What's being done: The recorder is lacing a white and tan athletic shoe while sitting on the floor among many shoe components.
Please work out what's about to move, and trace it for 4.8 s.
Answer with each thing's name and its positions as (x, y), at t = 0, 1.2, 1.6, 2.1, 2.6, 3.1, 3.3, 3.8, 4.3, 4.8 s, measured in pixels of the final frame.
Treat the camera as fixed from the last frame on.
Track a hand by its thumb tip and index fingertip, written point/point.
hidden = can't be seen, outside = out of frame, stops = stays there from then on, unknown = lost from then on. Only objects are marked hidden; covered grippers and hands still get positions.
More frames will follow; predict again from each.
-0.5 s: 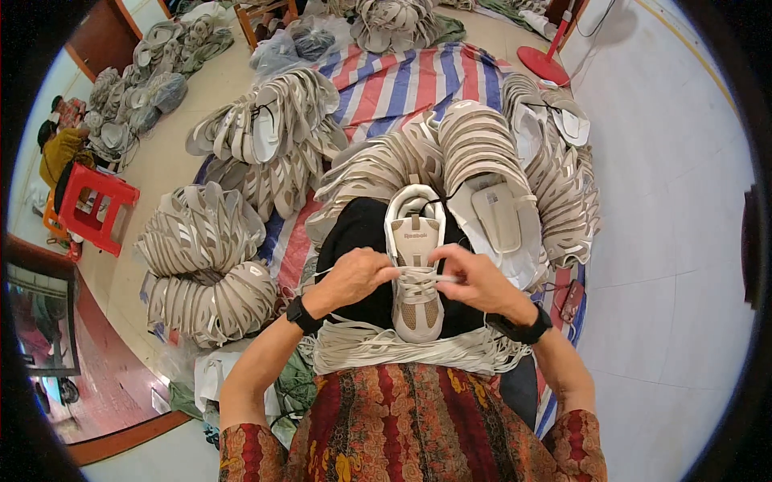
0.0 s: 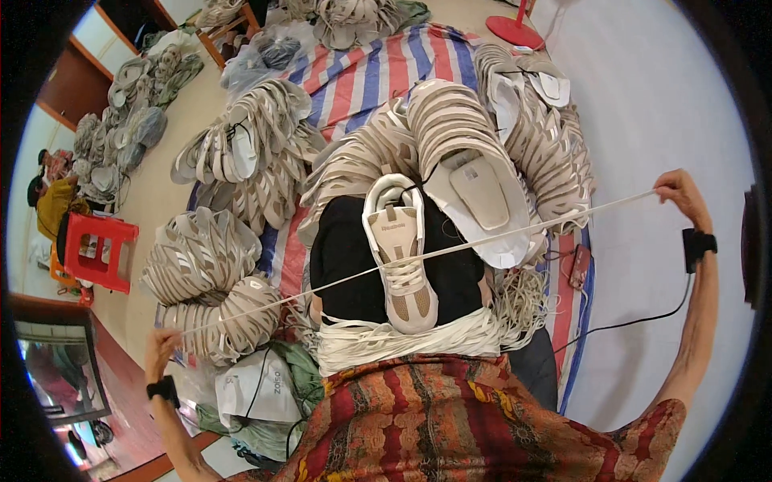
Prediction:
left hand: (177, 337)/(179, 344) (393, 236)/(398, 235) (404, 237)/(408, 238) (375, 263)/(377, 266) (380, 261)/(377, 267) (368, 258)/(360, 253) (396, 244)/(390, 238) (423, 253)/(427, 244) (388, 245)/(388, 240) (387, 246)/(384, 242)
right hand: (657, 189)/(659, 194) (428, 254)/(425, 255) (426, 250)/(427, 251) (391, 256)/(386, 245) (397, 262)/(391, 253) (405, 249)/(410, 248) (437, 228)/(436, 227) (436, 250)/(428, 229) (430, 257)/(427, 238) (410, 255)/(408, 241)

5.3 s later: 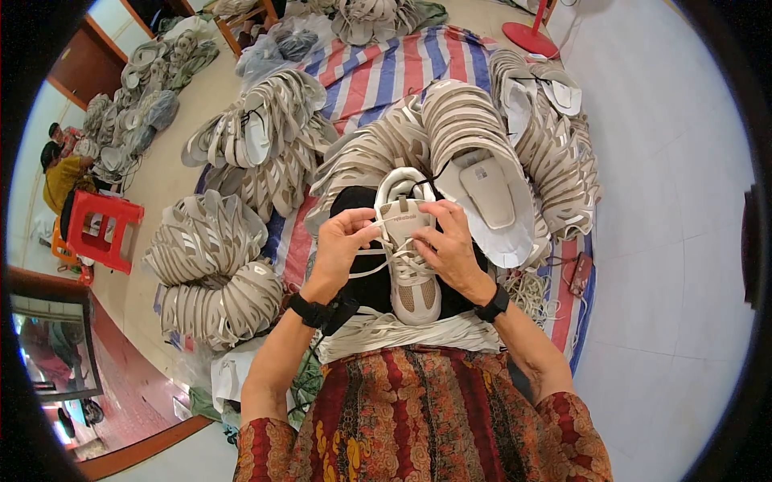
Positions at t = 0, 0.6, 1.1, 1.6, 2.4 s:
left hand: (377, 229)/(375, 215) (381, 210)/(381, 208) (388, 213)/(382, 196) (394, 224)/(388, 197) (395, 240)/(389, 198)

